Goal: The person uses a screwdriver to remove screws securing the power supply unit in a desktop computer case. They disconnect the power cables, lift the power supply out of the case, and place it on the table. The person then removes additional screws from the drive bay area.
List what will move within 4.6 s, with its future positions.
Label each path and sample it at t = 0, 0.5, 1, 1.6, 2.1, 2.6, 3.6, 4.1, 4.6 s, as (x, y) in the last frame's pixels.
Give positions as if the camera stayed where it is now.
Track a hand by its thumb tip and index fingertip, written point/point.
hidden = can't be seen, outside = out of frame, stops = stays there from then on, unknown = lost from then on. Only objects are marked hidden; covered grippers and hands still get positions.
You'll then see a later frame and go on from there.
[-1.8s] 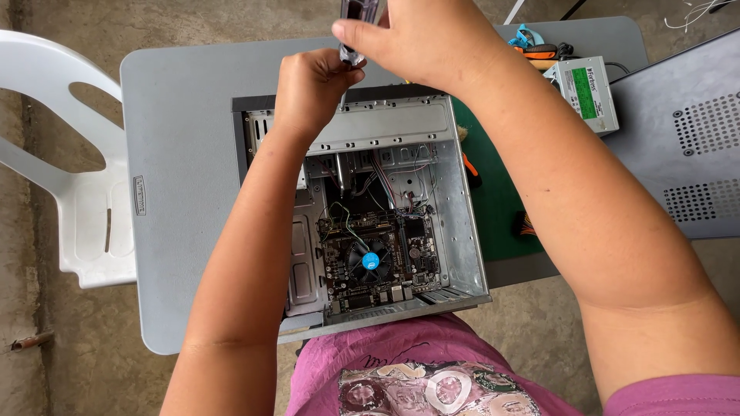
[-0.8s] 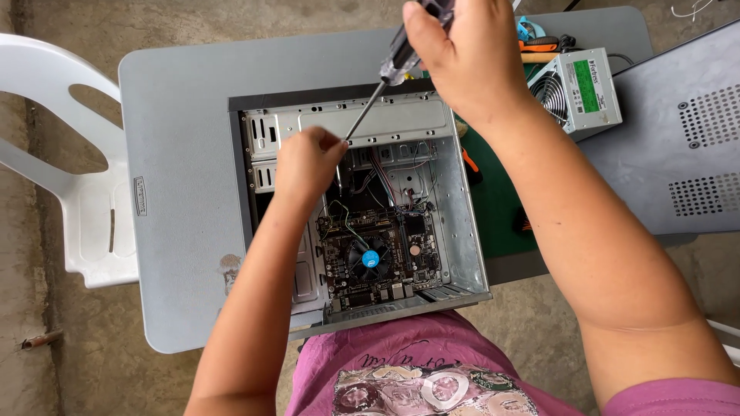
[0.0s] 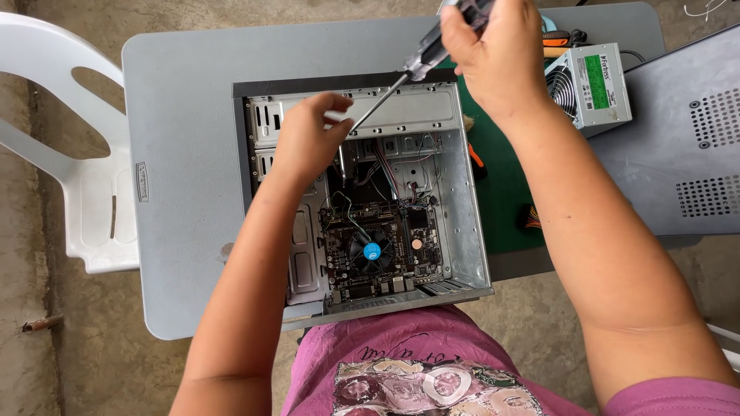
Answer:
screwdriver with clear and black handle: (416, 67) (367, 57) (367, 70) (373, 76) (374, 85) (372, 72) (374, 72) (377, 90) (386, 86)
left hand: (351, 124)/(352, 103) (388, 92)/(373, 88) (388, 94)/(352, 83) (398, 104)/(363, 59) (390, 103)/(385, 87) (402, 110)/(353, 78) (395, 86)/(383, 6) (370, 142)/(335, 143) (358, 165)/(344, 177)
right hand: (449, 14)/(470, 12) (360, 71)/(365, 55) (374, 82)/(370, 68) (374, 61)/(377, 47) (411, 72)/(367, 79) (358, 84)/(377, 38) unknown

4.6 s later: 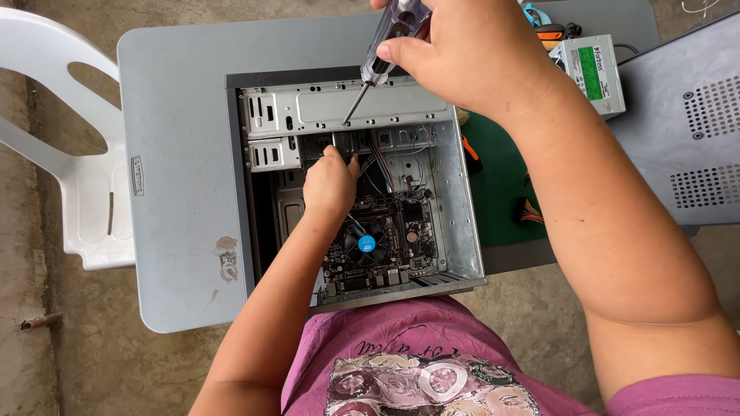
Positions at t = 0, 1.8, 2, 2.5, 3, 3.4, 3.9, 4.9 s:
screwdriver with clear and black handle: (375, 69) (402, 18) (397, 22) (395, 23) (404, 19) (411, 21) (419, 29) (440, 57)
right hand: (386, 51)/(386, 11) outside outside outside outside outside outside (486, 30)/(499, 22)

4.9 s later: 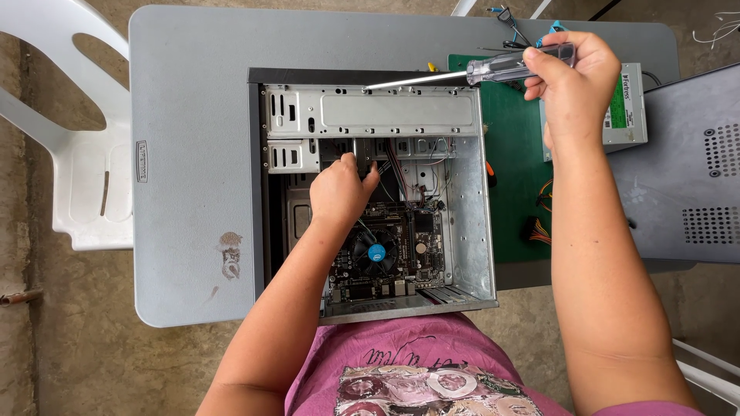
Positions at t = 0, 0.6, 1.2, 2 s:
screwdriver with clear and black handle: (476, 73) (458, 110) (473, 115) (473, 116)
right hand: (530, 51)/(543, 45) (512, 100)/(501, 113) (530, 109)/(520, 120) (529, 108)/(526, 120)

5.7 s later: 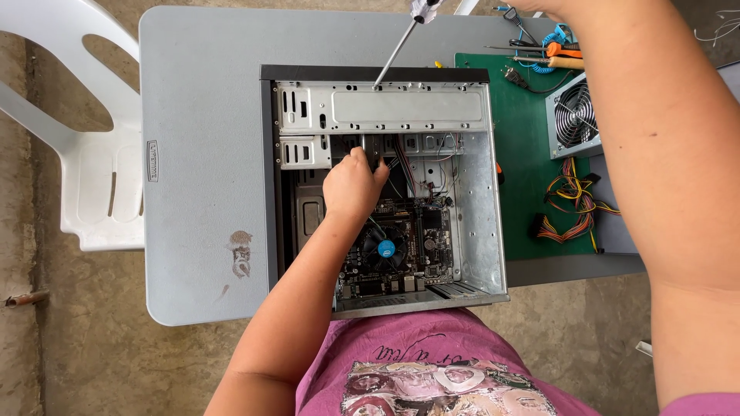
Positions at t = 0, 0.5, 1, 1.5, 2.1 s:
screwdriver with clear and black handle: hidden hidden hidden (536, 143) (563, 158)
left hand: (381, 165)/(363, 168) (386, 166)/(364, 170) (383, 163)/(358, 172) (365, 143)/(386, 162) (374, 152)/(374, 179)

